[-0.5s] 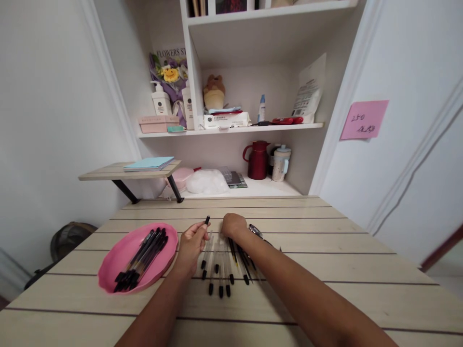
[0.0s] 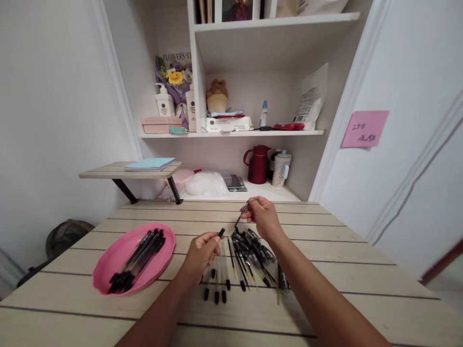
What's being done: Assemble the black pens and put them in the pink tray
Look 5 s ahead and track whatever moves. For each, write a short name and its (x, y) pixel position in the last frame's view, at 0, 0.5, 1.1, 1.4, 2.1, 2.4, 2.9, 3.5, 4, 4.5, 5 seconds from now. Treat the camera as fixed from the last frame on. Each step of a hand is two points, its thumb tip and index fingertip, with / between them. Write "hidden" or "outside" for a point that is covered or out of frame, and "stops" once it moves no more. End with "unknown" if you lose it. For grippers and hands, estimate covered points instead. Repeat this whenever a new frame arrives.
black pen grip sleeve: (221, 232) (222, 233) (220, 232) (221, 233) (218, 229) (211, 226) (208, 224) (208, 224) (209, 224) (224, 236) (228, 242)
black ink refill: (239, 218) (241, 211) (237, 213) (237, 215) (221, 225) hidden hidden hidden hidden hidden hidden
left hand: (220, 238)/(223, 237) (221, 240)/(224, 237) (219, 238)/(220, 239) (220, 240)/(221, 238) (218, 237)/(219, 235) (211, 233)/(216, 230) (207, 230)/(214, 229) (208, 231)/(213, 228) (209, 231)/(215, 228) (221, 241)/(228, 243) (226, 245)/(232, 250)
right hand: (249, 200)/(247, 204) (256, 195)/(254, 199) (250, 200)/(248, 203) (252, 198)/(249, 203) (229, 217)/(226, 222) (238, 226)/(238, 230) (246, 238)/(246, 240) (252, 246)/(250, 245) (248, 263)/(247, 259) (237, 226)/(239, 229) (237, 235)/(233, 231)

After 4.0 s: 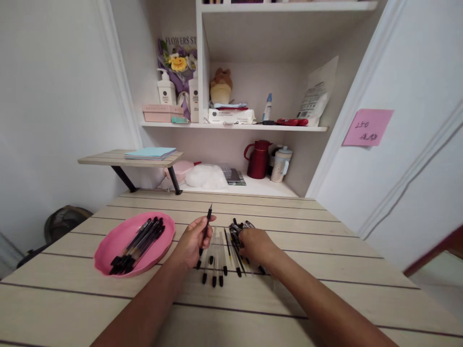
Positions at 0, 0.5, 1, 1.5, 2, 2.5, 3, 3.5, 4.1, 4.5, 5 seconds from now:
clear pen barrel with black end: (205, 232) (214, 241) stops
black pen grip sleeve: (209, 214) (223, 226) (227, 231) stops
left hand: (208, 220)/(214, 218) (220, 229)/(227, 232) (224, 234)/(230, 239) (224, 233)/(230, 239) (224, 233)/(229, 238) stops
right hand: (244, 252)/(244, 248) (237, 217)/(237, 220) (236, 225)/(232, 221) (233, 225)/(230, 222) (231, 226)/(230, 224) (229, 224)/(231, 227) (230, 223)/(231, 224) (230, 225)/(228, 221) (230, 224)/(230, 224) (231, 224)/(227, 221) (231, 225)/(231, 225)

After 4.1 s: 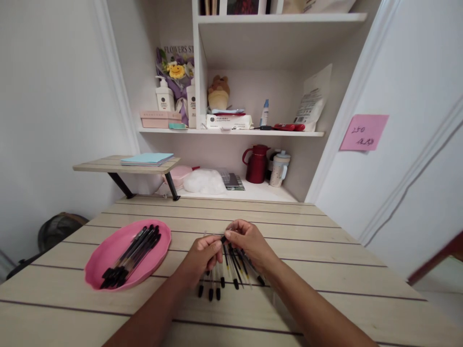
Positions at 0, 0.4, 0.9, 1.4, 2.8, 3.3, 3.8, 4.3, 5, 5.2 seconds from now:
clear pen barrel with black end: (214, 250) (214, 250) (215, 250) (213, 248) (216, 251) (221, 261) (222, 261) (226, 260) stops
clear and black pen cap: (277, 277) (277, 277) (277, 277) (277, 277) (284, 268) (258, 223) (255, 226) (249, 240) (244, 243) (244, 243)
left hand: (222, 243)/(227, 244) (221, 241)/(227, 245) (221, 243)/(227, 243) (219, 239)/(225, 242) (222, 244)/(230, 245) (230, 252)/(234, 253) (232, 254)/(235, 256) (234, 259)/(238, 256) stops
right hand: (227, 233)/(227, 233) (228, 232)/(225, 229) (228, 233)/(229, 233) (244, 217)/(245, 220) (290, 273)/(280, 268) (257, 221)/(258, 217) (254, 226)/(255, 221) (247, 238)/(245, 231) (245, 243)/(243, 237) (245, 243)/(244, 238)

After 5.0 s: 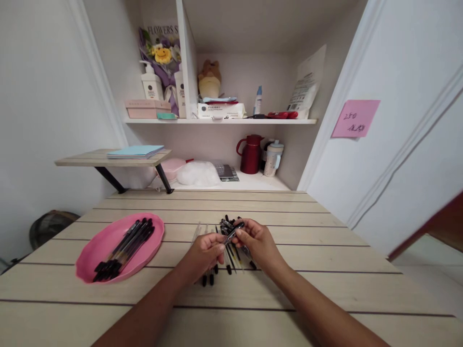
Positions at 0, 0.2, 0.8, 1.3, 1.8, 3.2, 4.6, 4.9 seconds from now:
clear pen barrel with black end: (218, 249) (218, 249) (213, 240) (130, 219) (125, 236) hidden hidden hidden
clear and black pen cap: (234, 231) (234, 232) (223, 223) (142, 208) (132, 227) hidden hidden hidden
clear pen barrel with black end: hidden hidden hidden (192, 244) (192, 244) (194, 236) (221, 238) (221, 239)
black ink refill: (277, 276) (277, 276) (277, 276) (277, 276) (277, 276) hidden (251, 200) (250, 200)
left hand: (227, 247)/(231, 242) (227, 247)/(229, 241) (216, 237)/(222, 242) (135, 224)/(137, 226) (130, 228)/(131, 230) (194, 231)/(195, 232) (222, 240)/(219, 237) (223, 242)/(219, 239)
right hand: (236, 231)/(235, 226) (236, 232)/(235, 227) (252, 217)/(245, 219) (249, 221)/(244, 227) (251, 218)/(246, 224) (275, 247)/(273, 244) (256, 192)/(253, 193) (254, 193)/(251, 194)

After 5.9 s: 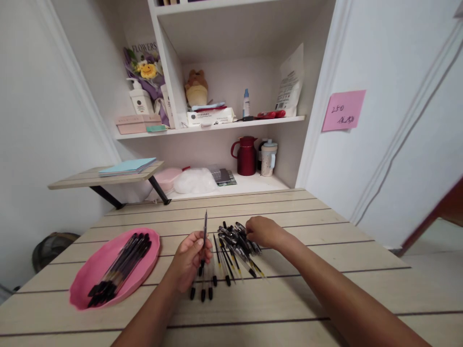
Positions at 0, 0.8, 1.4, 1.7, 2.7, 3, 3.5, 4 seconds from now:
black ink refill: (205, 225) (207, 227) (205, 224) (204, 225) (206, 227) (206, 226) (207, 228) (216, 235)
right hand: (252, 237)/(251, 237) (261, 243)/(256, 235) (239, 244)/(242, 242) (243, 247)/(245, 243) (264, 241)/(260, 237) (259, 237)/(256, 237) (254, 240)/(251, 240) (237, 229)/(236, 228)

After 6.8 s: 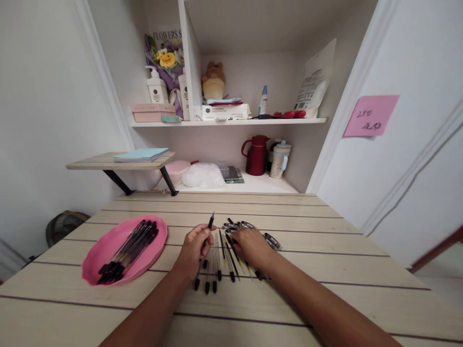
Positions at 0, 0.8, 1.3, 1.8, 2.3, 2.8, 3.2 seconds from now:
clear pen barrel with black end: (205, 241) (211, 244) (212, 245) stops
black pen grip sleeve: (211, 223) (223, 233) (224, 235) (224, 235) (225, 236) (226, 234) (226, 238)
small pen tip cone: hidden (234, 223) (231, 228) (232, 228) (231, 230) (232, 228) (230, 233)
left hand: (210, 231)/(214, 227) (220, 240)/(226, 236) (222, 241)/(227, 238) (223, 243)/(229, 240) (223, 243)/(230, 240) (222, 242)/(229, 239) (223, 245)/(232, 242)
right hand: (237, 244)/(238, 246) (235, 223)/(234, 221) (235, 229)/(231, 226) (236, 232)/(231, 223) (233, 232)/(232, 234) (232, 233)/(230, 232) (231, 231)/(241, 242)

